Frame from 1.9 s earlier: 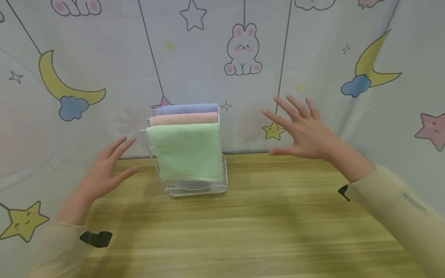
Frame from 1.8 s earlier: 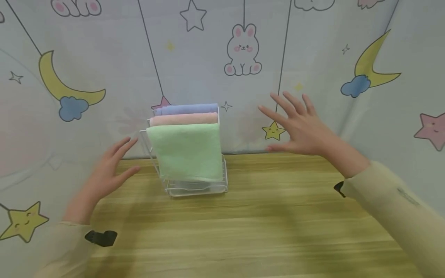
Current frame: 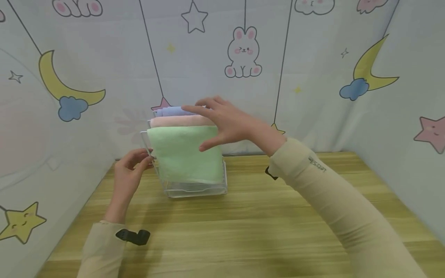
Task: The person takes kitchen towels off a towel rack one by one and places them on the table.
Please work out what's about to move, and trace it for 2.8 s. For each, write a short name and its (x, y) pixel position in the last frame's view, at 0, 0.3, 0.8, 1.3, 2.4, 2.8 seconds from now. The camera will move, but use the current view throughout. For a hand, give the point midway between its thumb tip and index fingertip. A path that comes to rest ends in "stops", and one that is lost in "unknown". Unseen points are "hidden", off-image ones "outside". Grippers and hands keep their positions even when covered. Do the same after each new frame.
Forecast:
green towel: (187, 154) (187, 154) (187, 154) (188, 154) (192, 150) (193, 137)
right hand: (189, 130) (189, 133) (193, 136) (192, 132) (192, 124) (187, 105)

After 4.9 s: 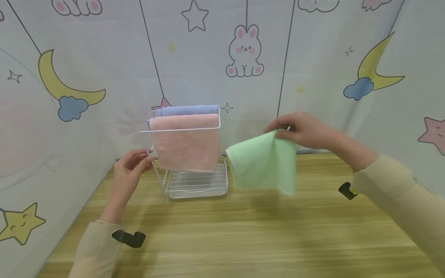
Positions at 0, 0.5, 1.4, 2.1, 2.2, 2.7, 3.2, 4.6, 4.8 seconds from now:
green towel: (264, 163) (261, 174) (256, 169) (261, 173) (261, 173) (261, 174) stops
right hand: (266, 136) (263, 146) (257, 142) (261, 150) (264, 151) (270, 153) (265, 152) (258, 128) (248, 118)

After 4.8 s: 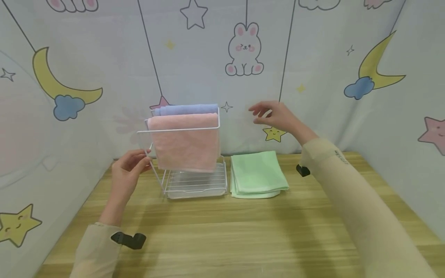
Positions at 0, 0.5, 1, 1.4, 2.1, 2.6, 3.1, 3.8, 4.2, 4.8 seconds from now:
right hand: (248, 117) (219, 103) (204, 104) (196, 113) (193, 120) (195, 120) (194, 119) (195, 116) (195, 117) (194, 106)

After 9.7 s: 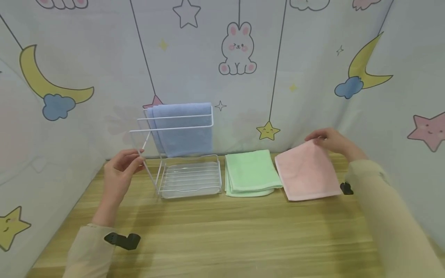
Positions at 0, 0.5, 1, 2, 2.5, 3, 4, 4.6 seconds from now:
right hand: (304, 141) (303, 144) (309, 144) (313, 145) (312, 147) (311, 141) (267, 100) (226, 91)

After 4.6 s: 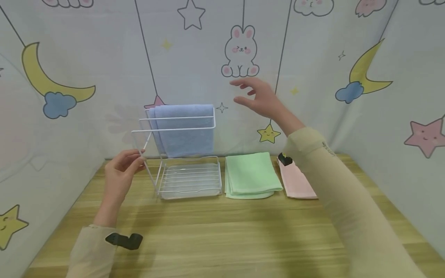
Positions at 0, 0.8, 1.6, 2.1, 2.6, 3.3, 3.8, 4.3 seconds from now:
right hand: (229, 93) (198, 102) (195, 109) (195, 111) (195, 112) (197, 110) stops

